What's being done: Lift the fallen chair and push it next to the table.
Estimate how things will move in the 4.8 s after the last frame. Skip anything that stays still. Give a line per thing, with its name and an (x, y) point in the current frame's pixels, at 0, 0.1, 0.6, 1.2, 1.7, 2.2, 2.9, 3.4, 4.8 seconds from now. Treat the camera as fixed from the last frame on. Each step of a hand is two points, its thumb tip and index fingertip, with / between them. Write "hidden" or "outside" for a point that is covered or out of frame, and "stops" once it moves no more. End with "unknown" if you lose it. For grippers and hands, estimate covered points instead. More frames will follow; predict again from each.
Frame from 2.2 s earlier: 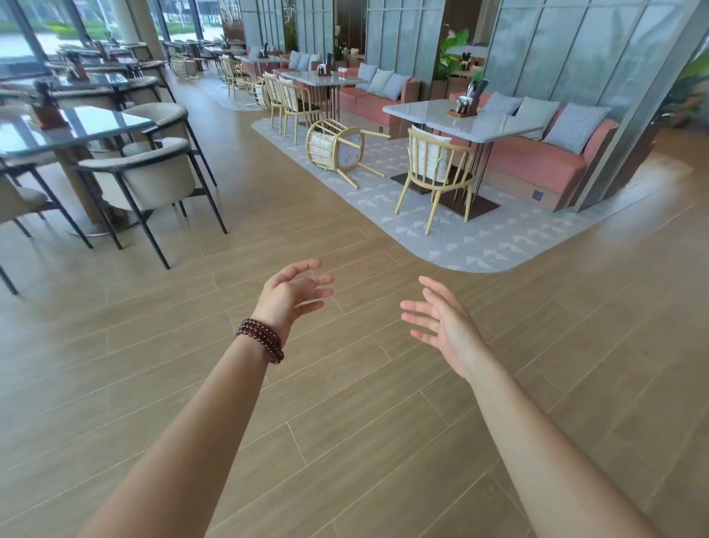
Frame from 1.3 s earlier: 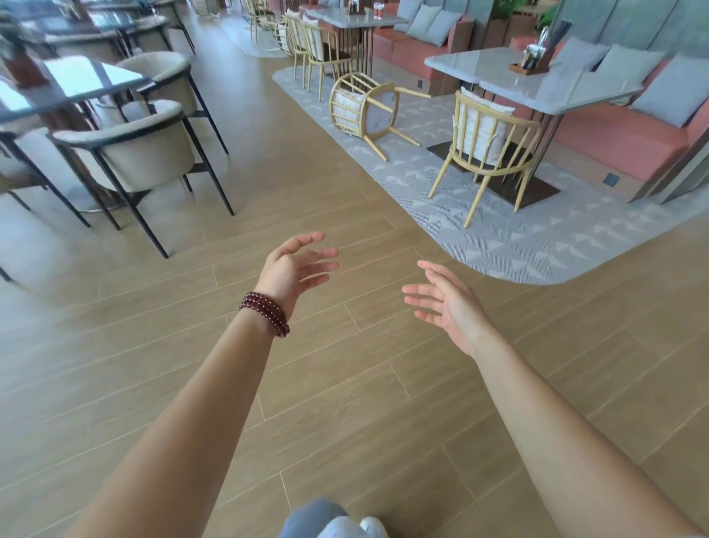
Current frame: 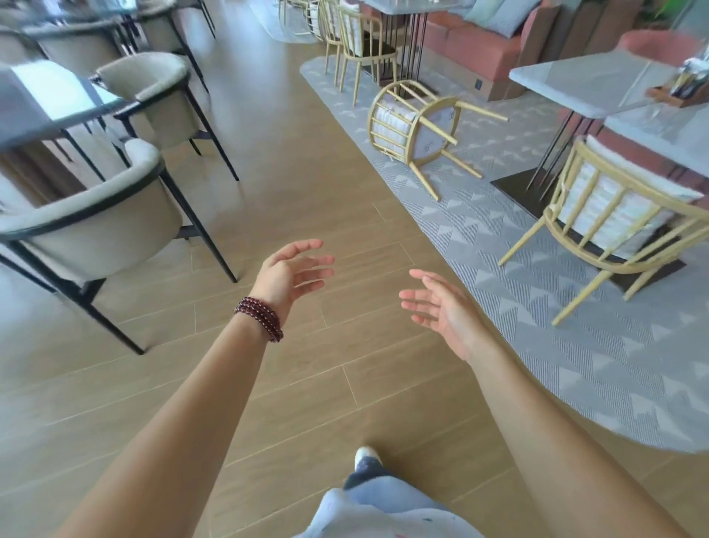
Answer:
wooden spindle-back chair with cushion: (414, 125) (414, 125) (414, 125) (414, 125) (414, 125) (414, 125) (414, 125) (414, 125) (439, 108)
left hand: (315, 262)/(323, 243) (315, 229)/(323, 212) (306, 145)/(311, 134) (306, 87)/(309, 78) (319, 53)/(322, 46) (317, 41)/(320, 35) (335, 32)/(338, 28) (355, 48)/(358, 45) (387, 89)/(389, 88)
right hand: (422, 278)/(407, 273) (418, 241)/(405, 239) (375, 159)/(366, 158) (355, 94)/(350, 95) (363, 58)/(358, 58) (352, 47)/(348, 47) (357, 32)/(355, 32) (369, 46)/(368, 45) (395, 77)/(400, 77)

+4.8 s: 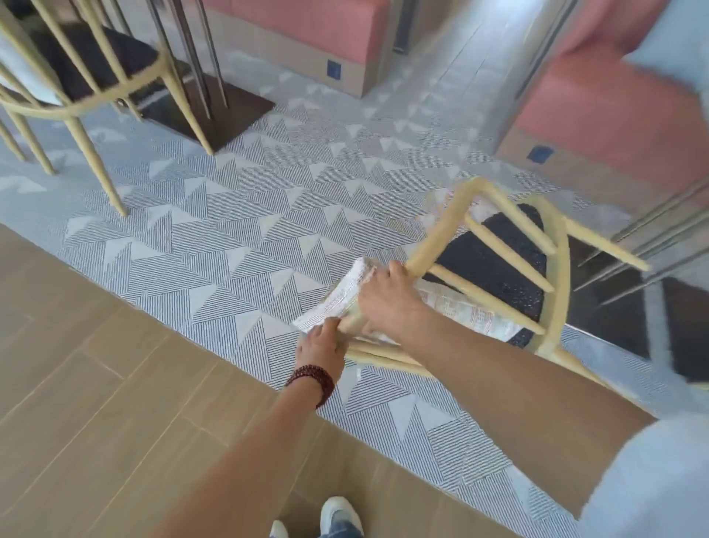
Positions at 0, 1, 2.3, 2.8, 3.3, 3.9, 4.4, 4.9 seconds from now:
wooden spindle-back chair with cushion: (482, 288) (634, 314) outside outside outside outside outside outside
left hand: (341, 341)/(339, 320) outside outside outside outside outside outside outside
right hand: (366, 308)/(380, 296) outside outside outside outside outside outside outside

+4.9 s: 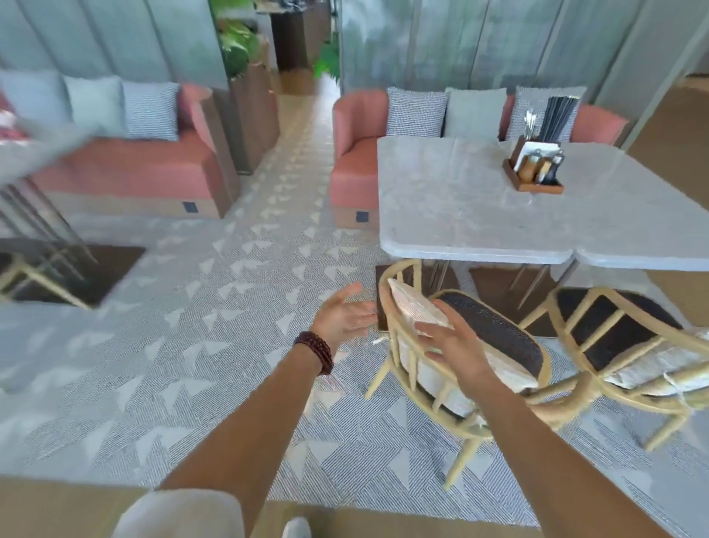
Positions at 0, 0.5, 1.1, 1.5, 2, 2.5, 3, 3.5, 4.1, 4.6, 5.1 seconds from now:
left hand: (368, 313)/(367, 286) (106, 367)/(103, 338) outside outside outside unknown
right hand: (420, 329)/(427, 304) (170, 355)/(171, 317) outside outside outside outside outside outside outside outside outside

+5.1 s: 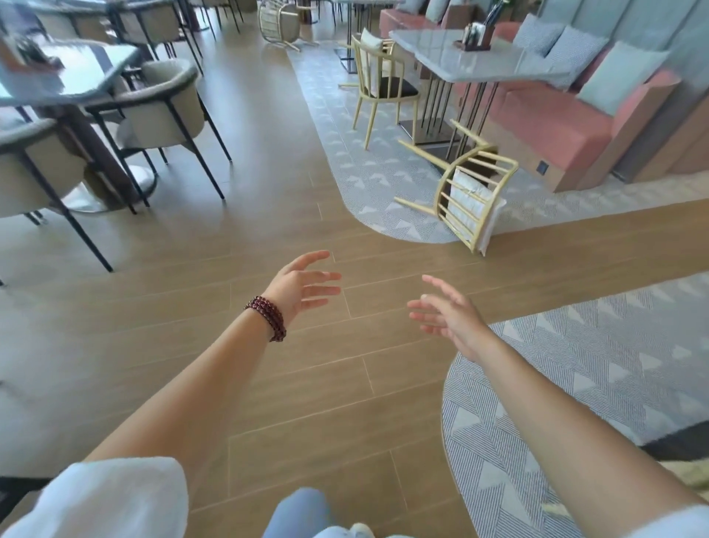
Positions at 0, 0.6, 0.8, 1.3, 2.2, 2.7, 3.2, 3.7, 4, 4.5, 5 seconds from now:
wooden spindle-back chair with cushion: (469, 194) (469, 194) (469, 194) (469, 194) (469, 194) (469, 194) (470, 184) (466, 172) (459, 145) (445, 131) (420, 118)
left hand: (329, 277)/(333, 253) (335, 169)/(342, 156) (348, 156)/(356, 146) (398, 123)/(405, 117) (463, 119)/(471, 118) (494, 156)/(497, 158) (502, 192)/(495, 198) (498, 172)/(493, 177) (483, 129)/(484, 125) (442, 79)/(442, 77) (400, 79)/(393, 79)
right hand: (420, 297)/(419, 276) (386, 197)/(391, 186) (392, 184)/(398, 175) (436, 148)/(440, 140) (466, 136)/(475, 139) (497, 166)/(503, 169) (488, 203)/(494, 204) (487, 182)/(486, 182) (479, 140)/(485, 130) (439, 91)/(443, 87) (426, 105)/(425, 99)

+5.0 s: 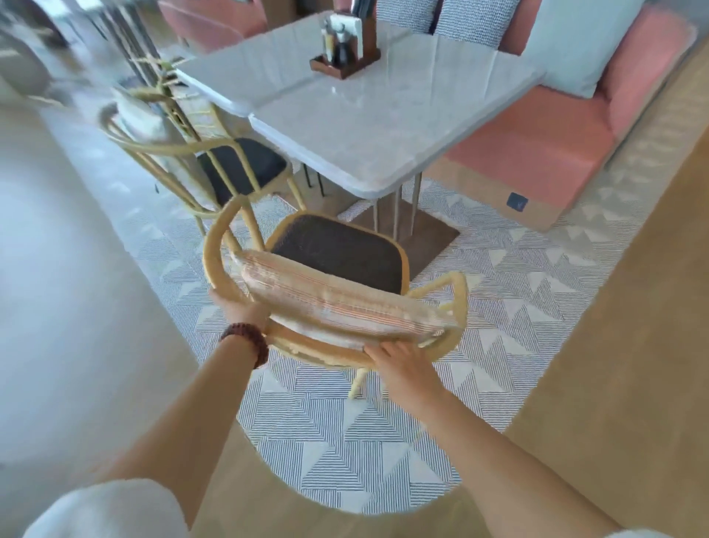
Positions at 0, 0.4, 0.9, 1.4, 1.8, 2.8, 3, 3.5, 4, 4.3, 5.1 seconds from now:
wooden spindle-back chair with cushion: (338, 283) (308, 283) (260, 295) (249, 306) (256, 307) (265, 307) (275, 286) (286, 247) (282, 258) (279, 257) (349, 241)
left hand: (263, 310)/(238, 300) (228, 327)/(236, 313) (201, 371)/(185, 336) (183, 380)/(178, 350) (158, 369)/(157, 370) (173, 347)/(174, 346) (194, 314)/(191, 313) (205, 246)/(203, 249) (193, 256)/(195, 264) (168, 247)/(172, 265) outside
right hand: (380, 372)/(364, 343) (324, 349)/(308, 328) (273, 352)/(247, 332) (261, 339)/(250, 327) (277, 330)/(282, 337) (287, 322)/(297, 318) (301, 291)/(307, 289) (302, 244)/(306, 246) (299, 251)/(303, 259) (307, 234)/(305, 248) (11, 223)/(22, 230)

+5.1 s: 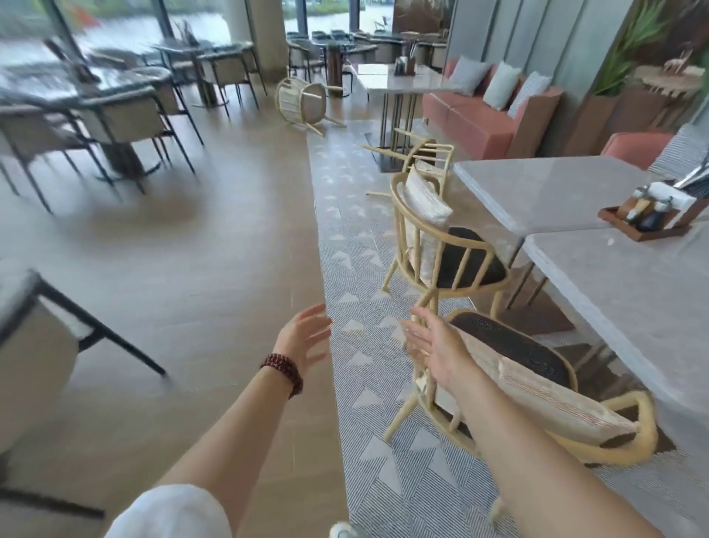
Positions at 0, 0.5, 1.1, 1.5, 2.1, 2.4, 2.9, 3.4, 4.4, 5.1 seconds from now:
left hand: (325, 321)/(329, 306) (277, 234)/(280, 228) (241, 175)/(245, 169) (249, 140)/(253, 135) (291, 108)/(294, 107) (311, 102)/(314, 102) (344, 92)/(347, 92) (387, 95)/(390, 94) (441, 134)/(442, 135) (453, 160)/(448, 167)
right hand: (415, 309)/(406, 310) (335, 232)/(331, 238) (298, 179)/(295, 183) (297, 150)/(297, 155) (332, 121)/(328, 123) (346, 117)/(342, 119) (369, 108)/(366, 108) (407, 107)/(405, 108) (450, 137)/(450, 138) (447, 167)/(448, 167)

